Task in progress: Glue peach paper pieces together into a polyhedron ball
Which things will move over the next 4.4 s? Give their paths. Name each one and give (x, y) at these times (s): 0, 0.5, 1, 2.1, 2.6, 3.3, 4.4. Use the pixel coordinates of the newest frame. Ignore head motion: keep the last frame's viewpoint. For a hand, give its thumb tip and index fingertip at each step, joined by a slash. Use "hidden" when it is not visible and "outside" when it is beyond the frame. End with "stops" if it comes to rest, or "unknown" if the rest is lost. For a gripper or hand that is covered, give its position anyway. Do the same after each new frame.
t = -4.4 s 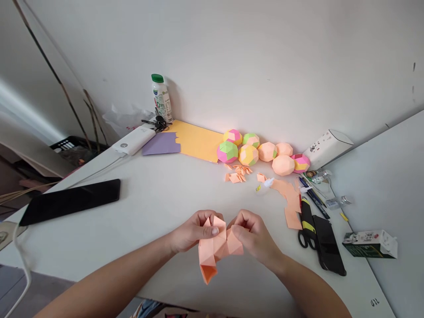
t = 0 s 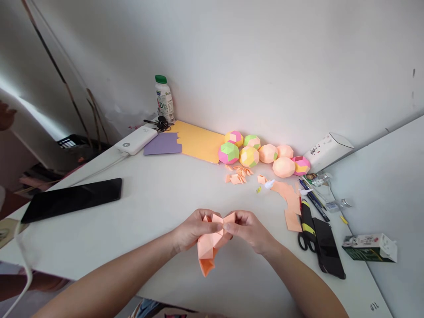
partly assembled peach paper polyhedron: (212, 242) (212, 241) (213, 240) (224, 202) (216, 205) stops
left hand: (224, 226)/(223, 232) (225, 225)/(225, 230) (223, 221)/(218, 232) (217, 210)/(230, 212) (218, 209)/(225, 203) (223, 216)/(228, 207) (224, 226)/(226, 218)
right hand: (225, 225)/(224, 229) (225, 224)/(225, 229) (225, 228)/(225, 231) (234, 216)/(233, 217) (227, 217)/(222, 216) (227, 216)/(225, 221) (225, 220)/(227, 227)

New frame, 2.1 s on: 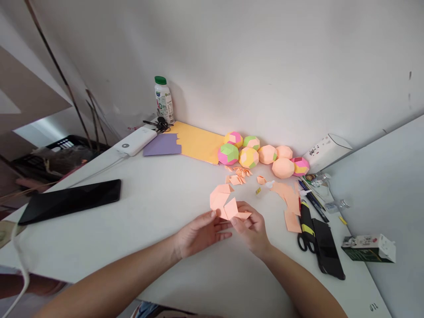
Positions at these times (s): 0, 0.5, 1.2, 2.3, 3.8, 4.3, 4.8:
partly assembled peach paper polyhedron: (224, 203) (216, 206) (216, 208) (215, 209) stops
left hand: (217, 211)/(229, 213) (218, 210)/(225, 204) (223, 218)/(227, 208) (224, 227)/(226, 219) (226, 226)/(229, 213) stops
right hand: (234, 217)/(233, 218) (227, 219)/(222, 217) (227, 218)/(225, 222) (225, 221)/(227, 228) (225, 219)/(226, 226) (225, 218)/(227, 226) (227, 215)/(228, 223)

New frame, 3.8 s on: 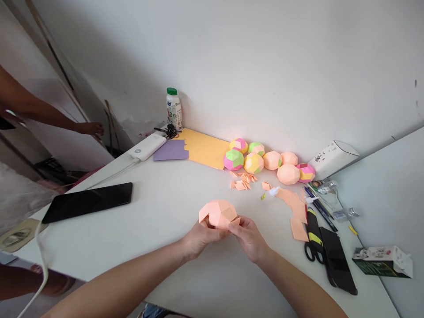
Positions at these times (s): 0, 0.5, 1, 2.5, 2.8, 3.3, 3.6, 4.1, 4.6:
partly assembled peach paper polyhedron: (219, 214) (219, 214) (221, 216) (231, 212) (234, 212) (235, 216) stops
left hand: (231, 231)/(234, 218) (233, 231)/(234, 219) (232, 229)/(235, 218) (216, 208)/(225, 209) (220, 213)/(228, 216) (224, 219)/(231, 228) stops
right hand: (230, 224)/(231, 231) (231, 223)/(232, 232) (232, 220)/(233, 228) (242, 211)/(236, 211) (244, 208)/(236, 210) (244, 211)/(235, 213) (243, 213)/(234, 212) stops

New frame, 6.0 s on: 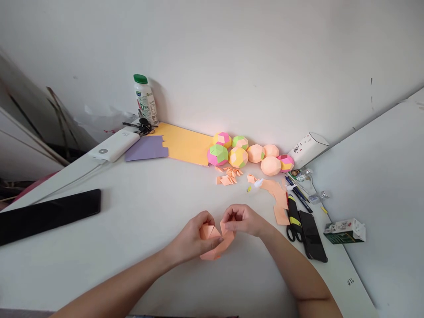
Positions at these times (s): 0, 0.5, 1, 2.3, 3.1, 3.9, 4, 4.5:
partly assembled peach paper polyhedron: (217, 242) (219, 247) (220, 241) (220, 245) (218, 250) (218, 254) (219, 254) (218, 249)
small white glue bottle: (255, 185) (255, 185) (255, 185) (255, 188) (248, 224) (247, 230) (247, 228) (239, 221)
left hand: (218, 236)/(210, 231) (218, 240)/(209, 239) (219, 234)/(220, 228) (221, 231)/(216, 238) (220, 234)/(219, 239) (221, 239)/(219, 245) (222, 240)/(219, 245) (220, 233)/(218, 240)
right hand: (225, 227)/(225, 222) (224, 230)/(224, 227) (228, 223)/(228, 221) (249, 193)/(251, 184) (244, 232)/(246, 212) (240, 240)/(242, 218) (238, 240)/(240, 217) (226, 231)/(228, 210)

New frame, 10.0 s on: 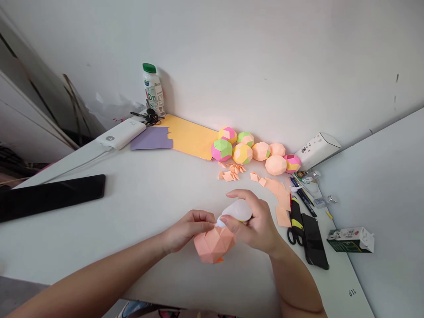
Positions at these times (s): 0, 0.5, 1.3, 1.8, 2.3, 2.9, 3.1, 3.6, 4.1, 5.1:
partly assembled peach paper polyhedron: (213, 245) (214, 244) (213, 243) (214, 243) (217, 235) (221, 228) (221, 227) (219, 225) (213, 231) (212, 233)
small white glue bottle: (236, 212) (236, 211) (237, 210) (236, 211) (238, 191) (232, 191) (231, 192) (231, 189) (239, 199) (237, 203)
left hand: (216, 226)/(220, 230) (216, 225)/(220, 229) (216, 224)/(220, 228) (215, 225)/(219, 229) (212, 223)/(210, 232) (215, 217)/(218, 215) (216, 219)/(211, 226) (213, 213)/(210, 219) (215, 211)/(217, 219) (215, 213)/(214, 221)
right hand: (223, 220)/(227, 200) (224, 219)/(227, 197) (224, 218)/(228, 198) (224, 219)/(226, 201) (251, 184)/(241, 184) (242, 180)/(232, 186) (240, 180)/(234, 189) (241, 179)/(237, 188) (230, 198)/(236, 190) (226, 208)/(229, 195)

